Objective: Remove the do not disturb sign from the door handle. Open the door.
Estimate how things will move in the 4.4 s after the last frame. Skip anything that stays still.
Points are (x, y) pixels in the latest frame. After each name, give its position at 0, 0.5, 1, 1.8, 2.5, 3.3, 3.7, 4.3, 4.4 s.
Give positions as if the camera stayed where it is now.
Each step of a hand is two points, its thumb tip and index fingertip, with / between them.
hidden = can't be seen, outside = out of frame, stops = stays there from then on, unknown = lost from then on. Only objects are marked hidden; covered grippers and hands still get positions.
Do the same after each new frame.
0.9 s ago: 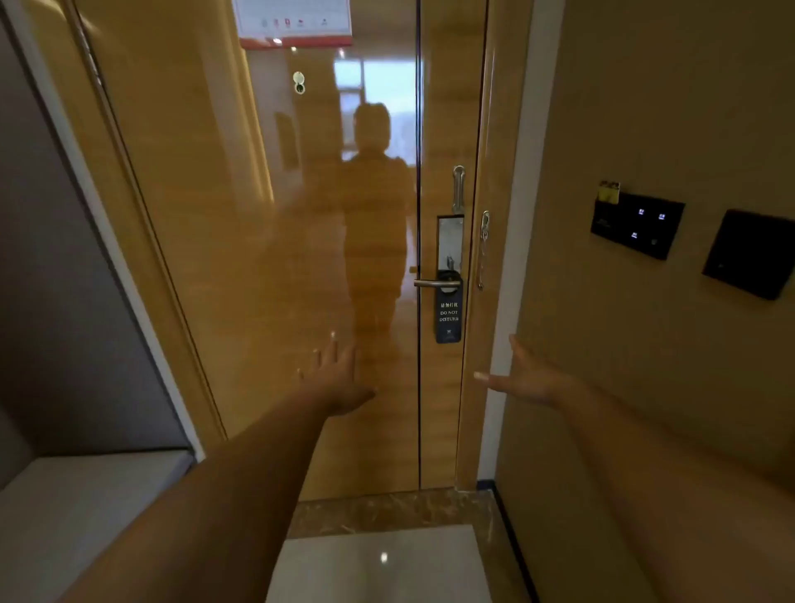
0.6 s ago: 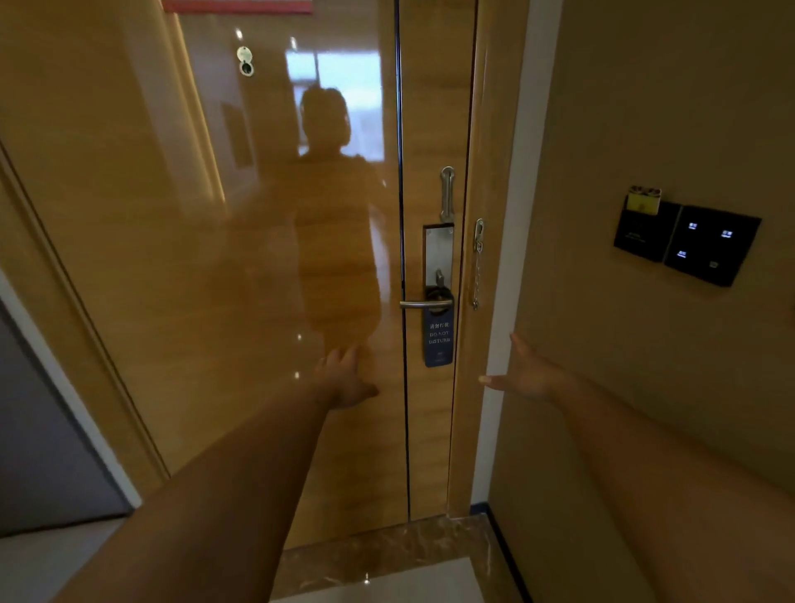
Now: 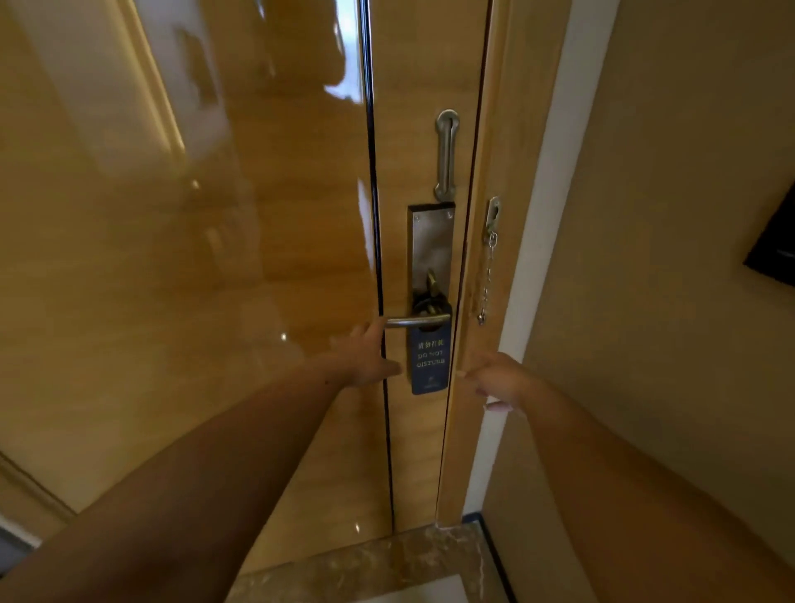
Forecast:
dark do not disturb sign: (430, 352) (429, 354) (437, 378) (383, 388) (447, 441) (522, 474) outside outside outside
glossy wooden door: (236, 261) (236, 261) (236, 261) (236, 261) (264, 283) (209, 284) (137, 305) outside outside
metal lever door handle: (416, 321) (420, 323) (405, 324) (414, 320) (422, 351) (422, 443) outside outside outside
left hand: (402, 367)/(385, 313) (417, 318)/(405, 330) (390, 295)/(380, 327) (438, 276)/(428, 318) (435, 344)/(432, 348) (434, 459)/(428, 467) outside outside unknown
right hand: (456, 374)/(469, 361) (431, 335)/(440, 317) (438, 346)/(442, 344) (387, 359)/(383, 351) (458, 424)/(461, 424) (541, 432)/(525, 435) (571, 547)/(535, 546) outside outside

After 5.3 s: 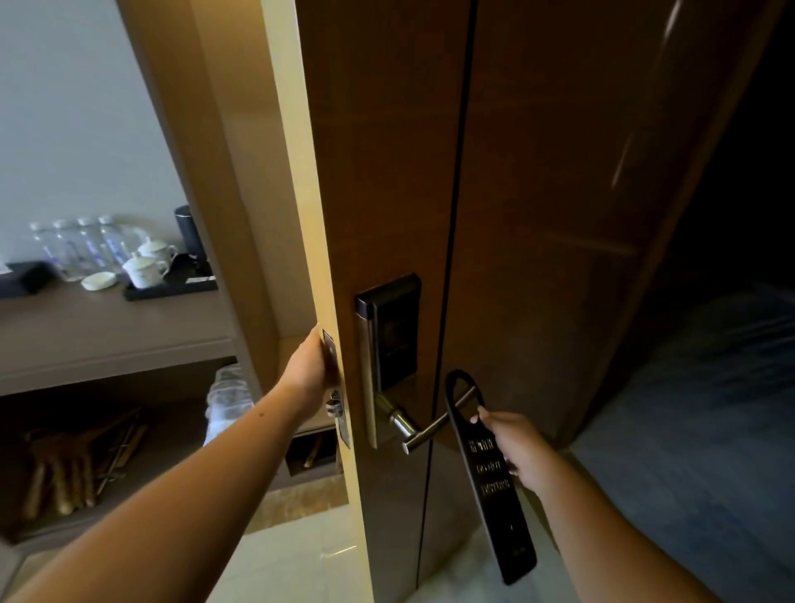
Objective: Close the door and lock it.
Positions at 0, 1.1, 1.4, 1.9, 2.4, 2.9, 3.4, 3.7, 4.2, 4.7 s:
dark do not disturb sign: (491, 475) (376, 445) (390, 453) hidden hidden hidden hidden hidden hidden hidden
glossy wooden door: (497, 286) (461, 273) (485, 275) (612, 300) (768, 335) outside outside outside outside outside
metal lever door handle: (451, 455) (451, 455) (451, 455) (451, 455) (614, 550) outside outside outside outside outside
left hand: (332, 323)/(352, 335) (322, 300)/(312, 299) (306, 306)/(320, 337) (470, 427)/(459, 439) (718, 595)/(707, 559) outside outside outside outside outside
right hand: (480, 408)/(469, 426) (379, 416)/(386, 423) (446, 429)/(447, 424) (650, 454)/(638, 437) outside outside outside outside outside outside

